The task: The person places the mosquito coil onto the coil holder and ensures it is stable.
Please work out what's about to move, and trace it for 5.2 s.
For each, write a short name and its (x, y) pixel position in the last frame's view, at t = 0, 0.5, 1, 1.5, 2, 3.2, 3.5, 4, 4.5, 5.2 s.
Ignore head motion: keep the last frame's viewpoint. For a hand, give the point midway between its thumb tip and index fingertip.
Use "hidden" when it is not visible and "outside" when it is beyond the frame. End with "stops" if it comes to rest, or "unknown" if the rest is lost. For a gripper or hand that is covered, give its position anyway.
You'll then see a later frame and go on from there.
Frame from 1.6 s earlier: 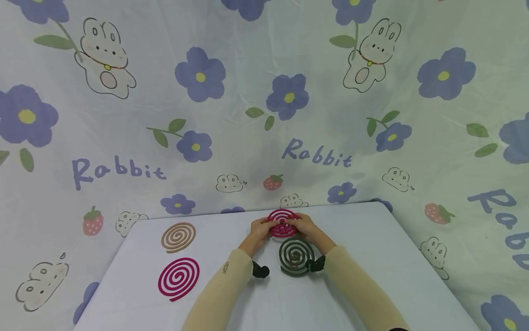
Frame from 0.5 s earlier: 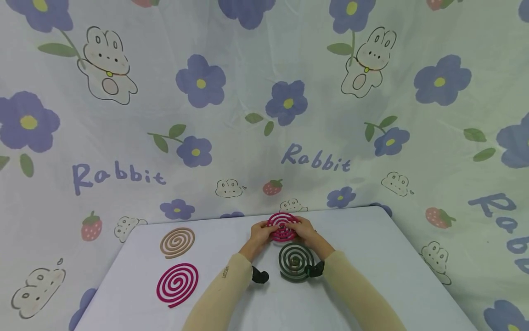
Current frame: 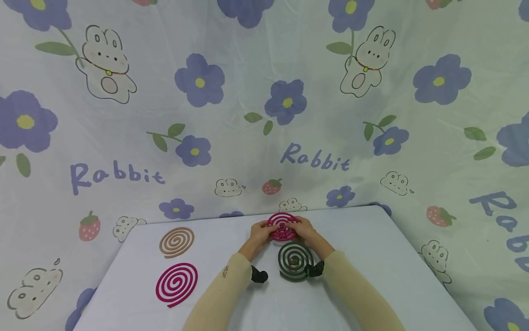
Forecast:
left hand: (270, 226) (271, 226) (270, 226) (271, 225) (271, 226) (267, 229) (264, 232) (261, 239) (257, 247) (242, 256)
right hand: (283, 223) (283, 224) (282, 224) (282, 224) (282, 225) (284, 227) (286, 229) (293, 232) (293, 234) (289, 245)

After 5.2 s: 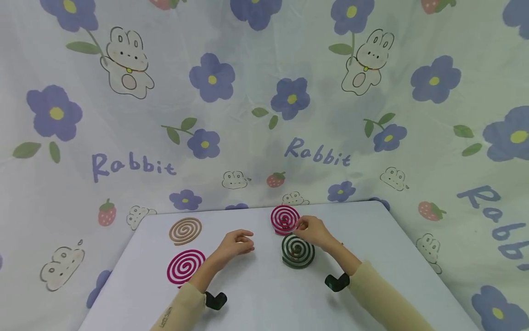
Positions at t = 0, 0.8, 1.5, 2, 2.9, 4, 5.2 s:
left hand: (247, 242) (231, 254) (215, 268) (205, 275) (186, 283) (158, 273) (160, 270)
right hand: (291, 233) (268, 259) (249, 275) (235, 280) (217, 283) (202, 273) (195, 271)

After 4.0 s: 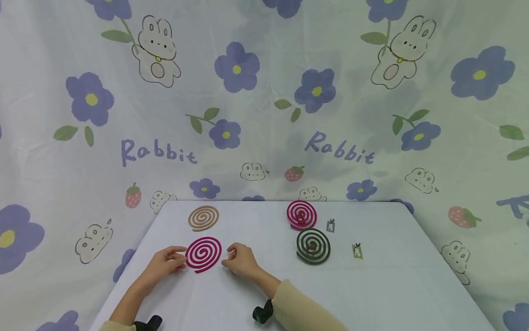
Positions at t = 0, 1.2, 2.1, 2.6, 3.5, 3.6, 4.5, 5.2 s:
pink mosquito coil: (203, 254) (203, 253) (202, 254) (206, 246) (222, 241) (224, 241) (238, 245) (249, 246)
left hand: (178, 257) (179, 255) (181, 255) (184, 245) (201, 242) (204, 242) (222, 245) (234, 245)
right hand: (218, 261) (212, 259) (211, 259) (211, 249) (224, 241) (225, 242) (238, 245) (249, 246)

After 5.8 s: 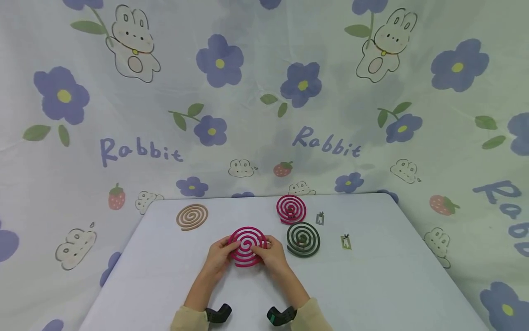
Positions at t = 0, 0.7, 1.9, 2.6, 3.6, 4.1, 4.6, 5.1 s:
pink mosquito coil: (247, 246) (261, 242) (283, 246) (298, 245) (318, 240) (329, 233) (338, 227) (346, 227)
left hand: (233, 241) (246, 241) (269, 241) (284, 241) (305, 235) (318, 228) (328, 223) (335, 224)
right hand: (249, 245) (263, 241) (285, 243) (299, 244) (318, 239) (331, 233) (342, 227) (350, 227)

